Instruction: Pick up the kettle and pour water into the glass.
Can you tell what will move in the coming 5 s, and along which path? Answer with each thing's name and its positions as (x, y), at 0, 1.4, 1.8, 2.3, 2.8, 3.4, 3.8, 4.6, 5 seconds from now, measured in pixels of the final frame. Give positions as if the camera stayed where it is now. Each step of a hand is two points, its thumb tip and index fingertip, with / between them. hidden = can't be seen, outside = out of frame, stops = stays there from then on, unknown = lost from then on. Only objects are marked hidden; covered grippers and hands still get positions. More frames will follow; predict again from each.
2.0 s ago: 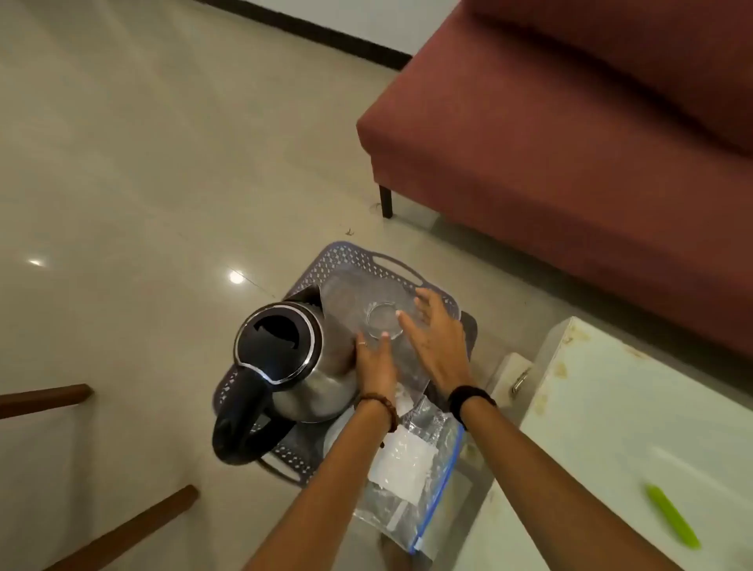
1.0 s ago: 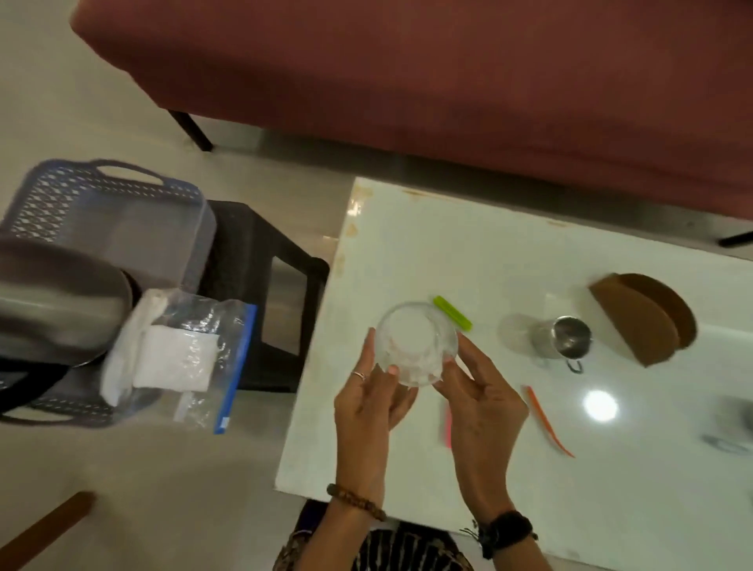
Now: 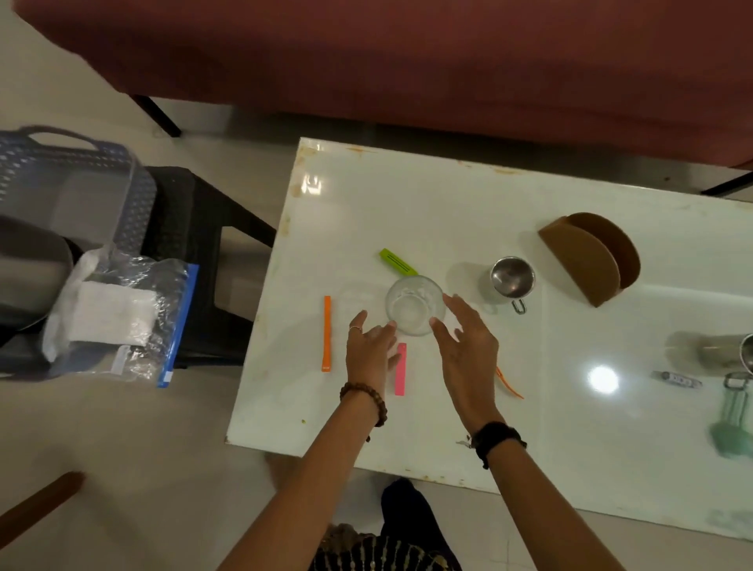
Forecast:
steel electric kettle with black handle: (28, 280) outside (132, 295) (475, 408) (491, 411) (492, 411) (493, 408) (502, 404) (506, 407)
left hand: (392, 324)/(372, 308) outside outside (370, 350)/(356, 306) (410, 333)/(395, 282) (412, 334)/(397, 282) stops
right hand: (435, 319)/(441, 296) outside outside (464, 468)/(480, 533) (502, 423)/(520, 454) (483, 405)/(501, 435) (480, 400)/(498, 435) (491, 395)/(508, 428) (497, 395)/(515, 429)

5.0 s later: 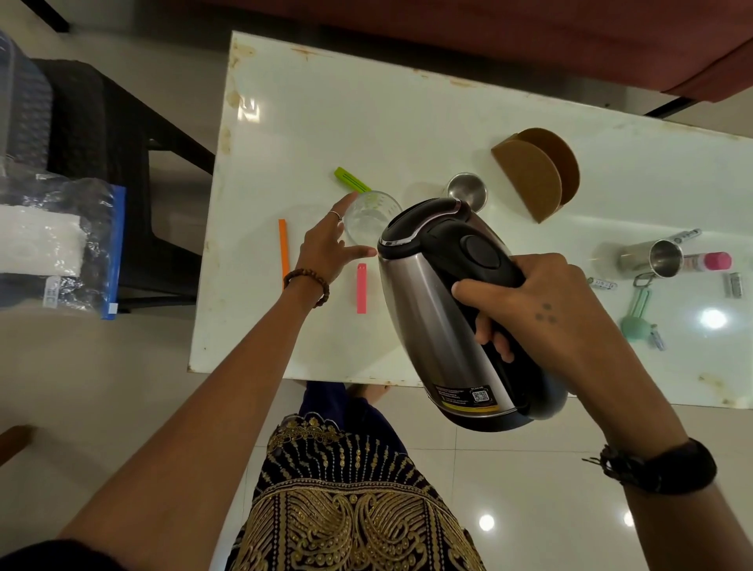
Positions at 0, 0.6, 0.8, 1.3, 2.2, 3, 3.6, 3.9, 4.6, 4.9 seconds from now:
steel electric kettle with black handle: (459, 312) (457, 311) (458, 311) (464, 311) (477, 306) (467, 317) (463, 320) (464, 321) (457, 316) (454, 311)
right hand: (455, 283)/(471, 309) (452, 285)/(468, 314) (451, 282)/(470, 314) (456, 283)/(477, 312) (470, 277)/(491, 306) (457, 286)/(485, 321) (449, 285)/(476, 321) (451, 284)/(475, 317) (446, 280)/(469, 313) (442, 278)/(465, 310)

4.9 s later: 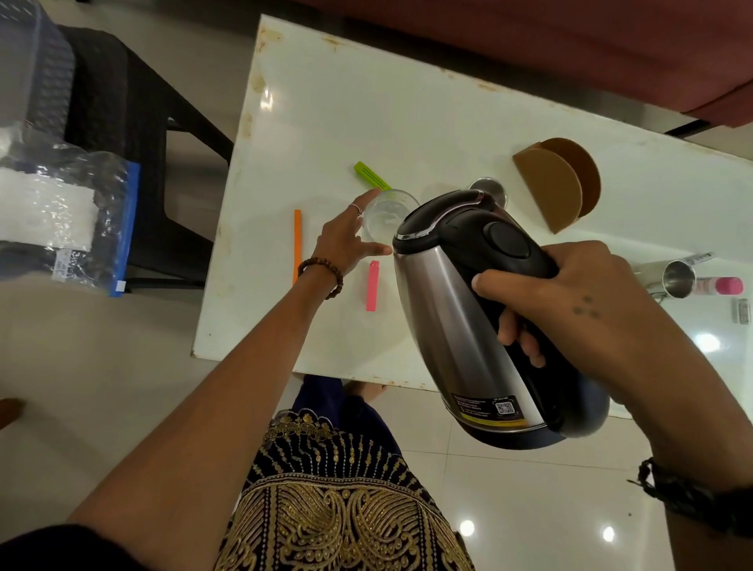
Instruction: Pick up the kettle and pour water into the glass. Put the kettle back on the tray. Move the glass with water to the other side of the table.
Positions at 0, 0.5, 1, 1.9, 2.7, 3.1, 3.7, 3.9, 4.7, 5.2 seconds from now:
steel electric kettle with black handle: (487, 316) (484, 313) (483, 313) (483, 314) (467, 325) (388, 296) outside outside outside outside
left hand: (391, 249)/(375, 194) (388, 253)/(375, 197) (390, 253)/(374, 196) (389, 251)/(374, 196) (388, 247)/(374, 190) (256, 253)/(263, 249) outside outside outside (333, 255)/(333, 237)
right hand: (476, 281)/(499, 315) (469, 273)/(493, 309) (468, 270)/(493, 303) (469, 273)/(494, 306) (435, 285)/(448, 324) (276, 306)/(285, 380) outside outside outside (416, 278)/(420, 256)

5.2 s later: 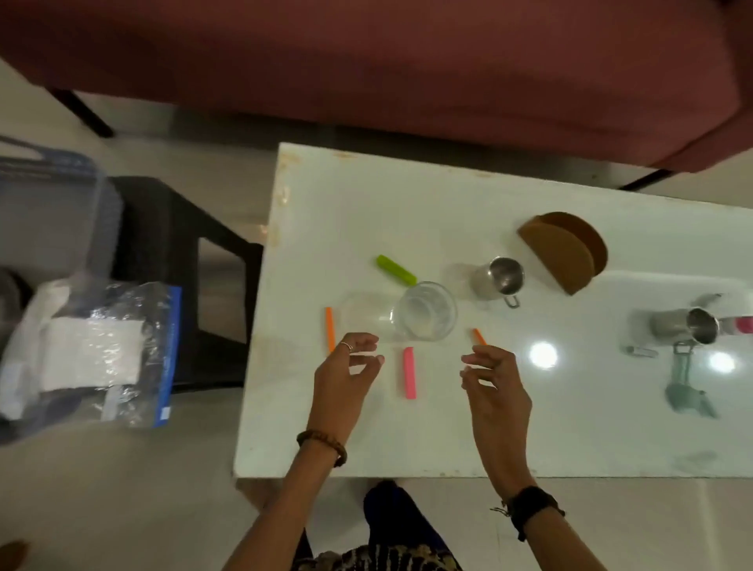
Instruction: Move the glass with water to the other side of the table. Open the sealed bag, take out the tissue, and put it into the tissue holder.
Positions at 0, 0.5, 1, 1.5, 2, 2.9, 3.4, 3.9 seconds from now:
clear drinking glass: (425, 312) (423, 312) (574, 318) (705, 266) (683, 253) (693, 269) stops
clear zip bag with blue seal: (94, 353) (94, 353) (94, 353) (94, 353) (94, 353) (94, 353) (94, 353) (123, 332)
white paper tissue: (92, 353) (92, 353) (92, 353) (92, 353) (92, 353) (92, 353) (92, 353) (99, 312)
left hand: (382, 356)/(380, 339) (401, 312)/(399, 292) (551, 311)/(549, 294) (682, 261)/(671, 248) (654, 251)/(641, 239) (389, 333)/(408, 325) (67, 448)/(64, 358) outside/(14, 297)
right hand: (465, 369)/(470, 351) (413, 343)/(440, 291) (568, 346)/(605, 291) (691, 289)/(715, 252) (657, 278)/(676, 247) (410, 327)/(401, 300) (127, 381)/(49, 338) (118, 384)/(67, 311)

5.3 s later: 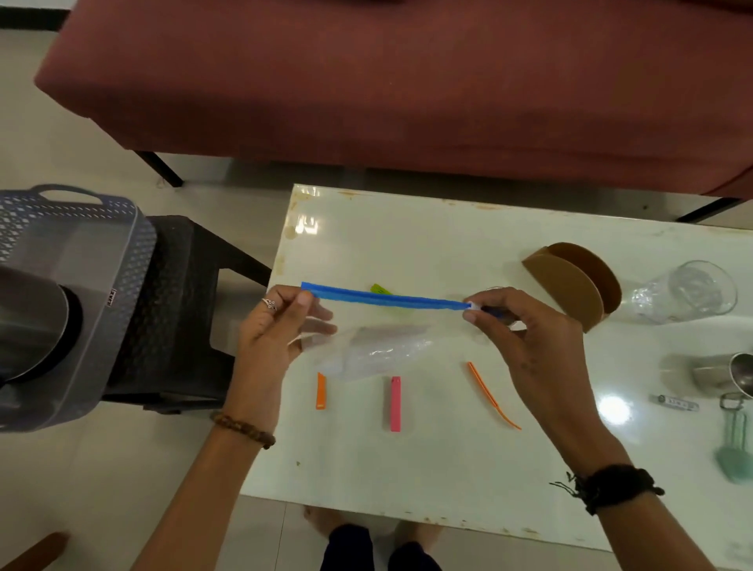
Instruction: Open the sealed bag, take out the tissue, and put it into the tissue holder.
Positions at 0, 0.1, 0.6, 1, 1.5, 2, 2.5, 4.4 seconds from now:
clear zip bag with blue seal: (379, 332) (381, 338) (396, 355) (396, 340) (396, 353) (435, 359) (374, 336) (338, 385)
white paper tissue: (382, 348) (386, 353) (396, 347) (403, 343) (378, 359) (422, 346) (437, 345) (425, 373)
left hand: (297, 285)/(319, 297) (282, 277)/(341, 315) (388, 314)/(390, 317) (375, 323)/(374, 325) (337, 329)/(344, 323) (373, 348)/(381, 338) (313, 341)/(311, 329) (389, 331)/(415, 305)
right hand: (468, 310)/(466, 304) (469, 304)/(465, 298) (386, 299)/(405, 254) (433, 321)/(414, 306) (403, 355)/(394, 351) (456, 354)/(450, 348) (464, 346)/(465, 354) (448, 336)/(462, 296)

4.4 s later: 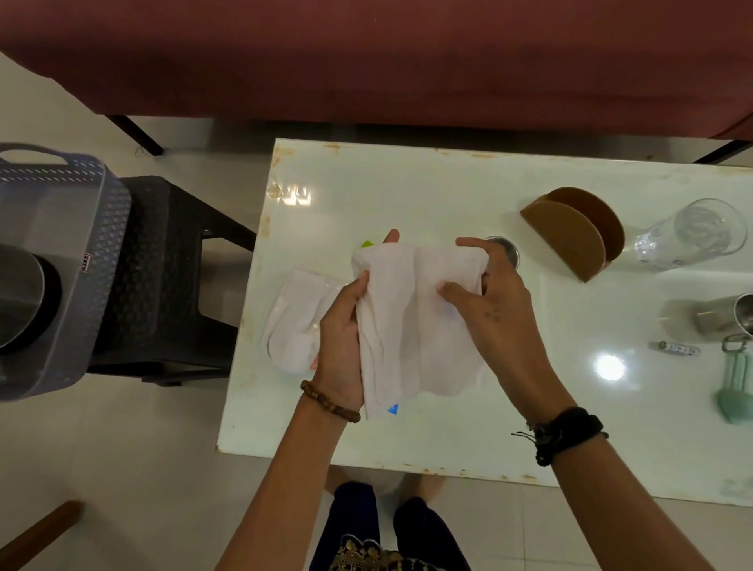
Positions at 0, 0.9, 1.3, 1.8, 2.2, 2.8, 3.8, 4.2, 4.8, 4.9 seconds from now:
white paper tissue: (418, 320) (429, 341) (424, 326) (413, 330) (455, 329) (417, 305) (568, 318) (625, 277) (626, 207) (628, 208)
left hand: (377, 276)/(404, 248) (409, 292)/(417, 255) (395, 282)/(414, 236) (347, 271)/(385, 241) (410, 313)/(433, 306) (398, 272)/(418, 254) (504, 276)/(502, 271) (559, 232)/(559, 226) (601, 212)/(574, 206) (599, 214)/(582, 209)
right hand: (441, 280)/(455, 238) (425, 271)/(405, 279) (449, 268)/(433, 288) (458, 287)/(442, 273) (484, 296)/(480, 285) (426, 341)/(413, 295) (577, 337)/(568, 306) (636, 295)/(640, 261) (646, 224)/(642, 213) (643, 223)/(644, 217)

